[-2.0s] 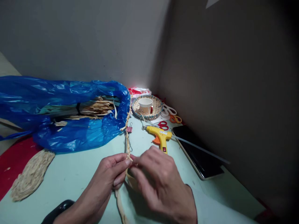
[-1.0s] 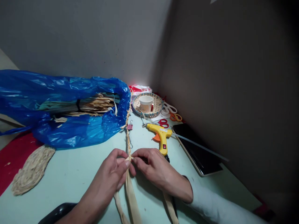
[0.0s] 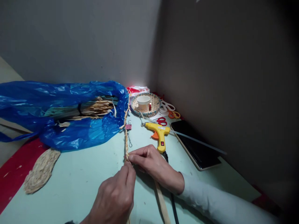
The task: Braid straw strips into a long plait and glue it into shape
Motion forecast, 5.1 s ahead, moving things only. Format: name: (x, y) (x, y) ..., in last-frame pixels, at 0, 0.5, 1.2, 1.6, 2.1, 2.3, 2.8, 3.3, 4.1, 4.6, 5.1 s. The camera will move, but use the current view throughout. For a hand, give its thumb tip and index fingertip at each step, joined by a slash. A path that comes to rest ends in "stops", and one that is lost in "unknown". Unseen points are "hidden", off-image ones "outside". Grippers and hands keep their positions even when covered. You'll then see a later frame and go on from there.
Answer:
left hand: (128, 179)/(137, 166) (135, 160)/(137, 157) (136, 157)/(136, 162) (135, 156)/(133, 165) (132, 157)/(133, 167) (133, 157)/(133, 164) (133, 159)/(135, 157) (133, 163)/(129, 159) (125, 186)/(135, 170) (127, 178)/(133, 177) (135, 160)/(132, 170)
right hand: (129, 158)/(139, 168) (130, 157)/(129, 166) (129, 159)/(135, 168) (134, 170)/(136, 175) (140, 166)/(141, 173) (139, 180)/(132, 177) (131, 158)/(129, 160) (127, 160)/(129, 172) (128, 162)/(130, 166) (126, 162)/(130, 165) (130, 162)/(128, 168)

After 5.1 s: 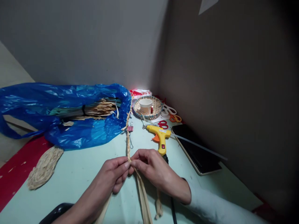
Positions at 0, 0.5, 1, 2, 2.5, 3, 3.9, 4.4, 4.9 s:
left hand: (136, 161)/(133, 171) (133, 164)/(128, 179) (130, 159)/(133, 167) (125, 165)/(125, 172) (132, 191)/(139, 184) (135, 168)/(132, 179) (131, 164)/(131, 166) (130, 165)/(126, 176) (131, 164)/(131, 174)
right hand: (131, 163)/(129, 168) (134, 163)/(136, 171) (124, 180)/(127, 179) (127, 163)/(133, 179) (127, 162)/(125, 176) (126, 165)/(128, 182) (132, 174)/(133, 183) (132, 172)/(135, 182) (134, 202)/(123, 186)

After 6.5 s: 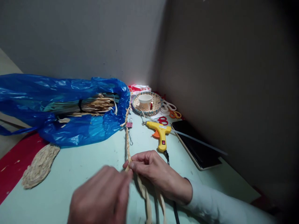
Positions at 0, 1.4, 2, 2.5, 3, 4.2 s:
left hand: (125, 177)/(128, 184) (134, 167)/(132, 168) (136, 169)/(130, 169) (132, 192)/(137, 177) (134, 196)/(134, 194) (134, 170)/(130, 179)
right hand: (127, 163)/(127, 180) (126, 197)/(128, 197) (130, 167)/(134, 186) (131, 167)/(133, 187) (130, 168)/(130, 183) (136, 173)/(143, 185)

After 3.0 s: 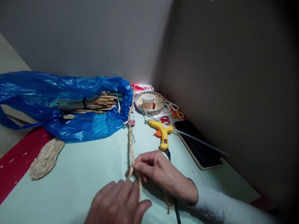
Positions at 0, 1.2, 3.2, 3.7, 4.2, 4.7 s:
left hand: (136, 190)/(135, 189) (136, 165)/(132, 175) (128, 175)/(131, 183) (141, 175)/(142, 173) (139, 169)/(135, 182) (140, 172)/(135, 183)
right hand: (132, 164)/(132, 178) (137, 168)/(145, 181) (131, 169)/(130, 185) (135, 170)/(133, 188) (139, 175)/(137, 179) (146, 177)/(145, 185)

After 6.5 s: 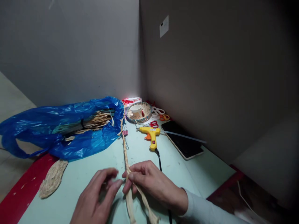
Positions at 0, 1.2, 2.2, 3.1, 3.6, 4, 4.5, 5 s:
braided straw plait: (126, 158) (124, 161) (125, 161) (124, 161) (122, 163) stops
left hand: (123, 179)/(121, 178) (131, 176)/(135, 179) (131, 211)/(136, 194) (132, 175)/(133, 185) (130, 178)/(132, 184) (130, 181)/(130, 182) unknown
right hand: (125, 175)/(122, 188) (130, 180)/(129, 178) (130, 179)/(133, 197) (134, 184)/(132, 195) (126, 202)/(128, 200) (125, 181)/(126, 190) (130, 182)/(130, 196) (126, 182)/(127, 200)

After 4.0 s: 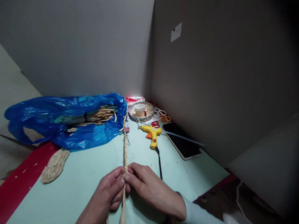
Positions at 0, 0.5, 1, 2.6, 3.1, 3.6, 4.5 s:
right hand: (127, 172)/(127, 182) (131, 174)/(131, 187) (129, 173)/(128, 190) (127, 175)/(127, 188) (128, 175)/(125, 191) (132, 174)/(130, 191) (141, 193)/(133, 193)

